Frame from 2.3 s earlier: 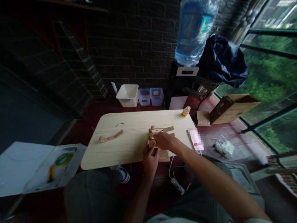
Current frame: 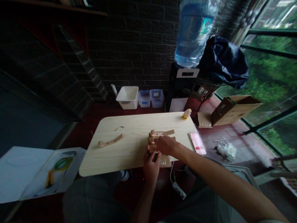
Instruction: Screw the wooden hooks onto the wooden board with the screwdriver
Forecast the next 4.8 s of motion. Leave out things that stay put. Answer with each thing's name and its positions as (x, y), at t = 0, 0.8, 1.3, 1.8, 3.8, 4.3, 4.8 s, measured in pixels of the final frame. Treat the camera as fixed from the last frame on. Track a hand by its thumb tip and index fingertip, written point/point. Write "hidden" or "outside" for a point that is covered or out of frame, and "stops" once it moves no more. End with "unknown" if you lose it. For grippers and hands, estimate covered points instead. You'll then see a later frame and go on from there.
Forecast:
right hand: (157, 147)/(157, 145) (155, 144)/(153, 139) (157, 149)/(154, 144) unknown

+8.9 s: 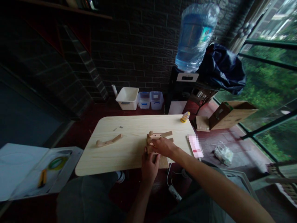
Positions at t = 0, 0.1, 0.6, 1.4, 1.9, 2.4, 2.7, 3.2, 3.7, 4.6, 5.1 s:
yellow and black screwdriver: hidden hidden hidden hidden hidden hidden hidden hidden (157, 147) (171, 157) (173, 161)
left hand: (158, 155)/(155, 150) (158, 155)/(154, 149) (157, 155)/(155, 150) (158, 156)/(155, 151) (158, 156)/(155, 152) (158, 156)/(155, 152) (158, 156)/(155, 150) (158, 156)/(155, 150) (158, 157)/(155, 149) (157, 154)/(158, 151) (153, 141)/(153, 139)
right hand: (153, 147)/(153, 144) (153, 146)/(154, 143) (154, 150)/(155, 146) (154, 147)/(156, 143) (154, 149)/(151, 143) (153, 150)/(152, 146) (153, 148)/(151, 142) (155, 149)/(154, 146) (156, 149)/(157, 145) (173, 159)/(173, 157) (175, 163)/(175, 162)

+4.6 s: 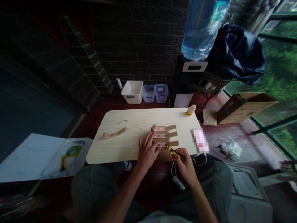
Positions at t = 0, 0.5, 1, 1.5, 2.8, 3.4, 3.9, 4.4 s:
yellow and black screwdriver: (174, 152) (175, 156) (179, 154) (176, 154) (182, 156) (182, 144) (183, 146) (184, 148)
left hand: (159, 148)/(161, 145) (154, 135)/(155, 133) (161, 144)/(159, 141) (165, 151)/(166, 149) (157, 149)/(159, 153) (157, 148)/(152, 141) stops
right hand: (175, 154)/(176, 152) (177, 158)/(177, 157) (183, 157)/(183, 155) (180, 157)/(180, 154) (180, 157)/(176, 154) (177, 142)/(179, 145) unknown

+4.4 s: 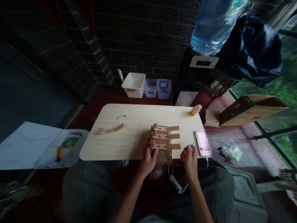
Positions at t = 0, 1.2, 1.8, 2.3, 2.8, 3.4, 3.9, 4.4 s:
yellow and black screwdriver: (187, 154) (165, 148) hidden hidden hidden hidden (187, 148) (194, 152)
right hand: (192, 147)/(189, 149) (165, 149)/(163, 148) (155, 145)/(153, 146) (160, 147)/(155, 142) (158, 146)/(156, 141) (158, 142)/(156, 138) (186, 151)/(184, 145) (189, 153)/(187, 148)

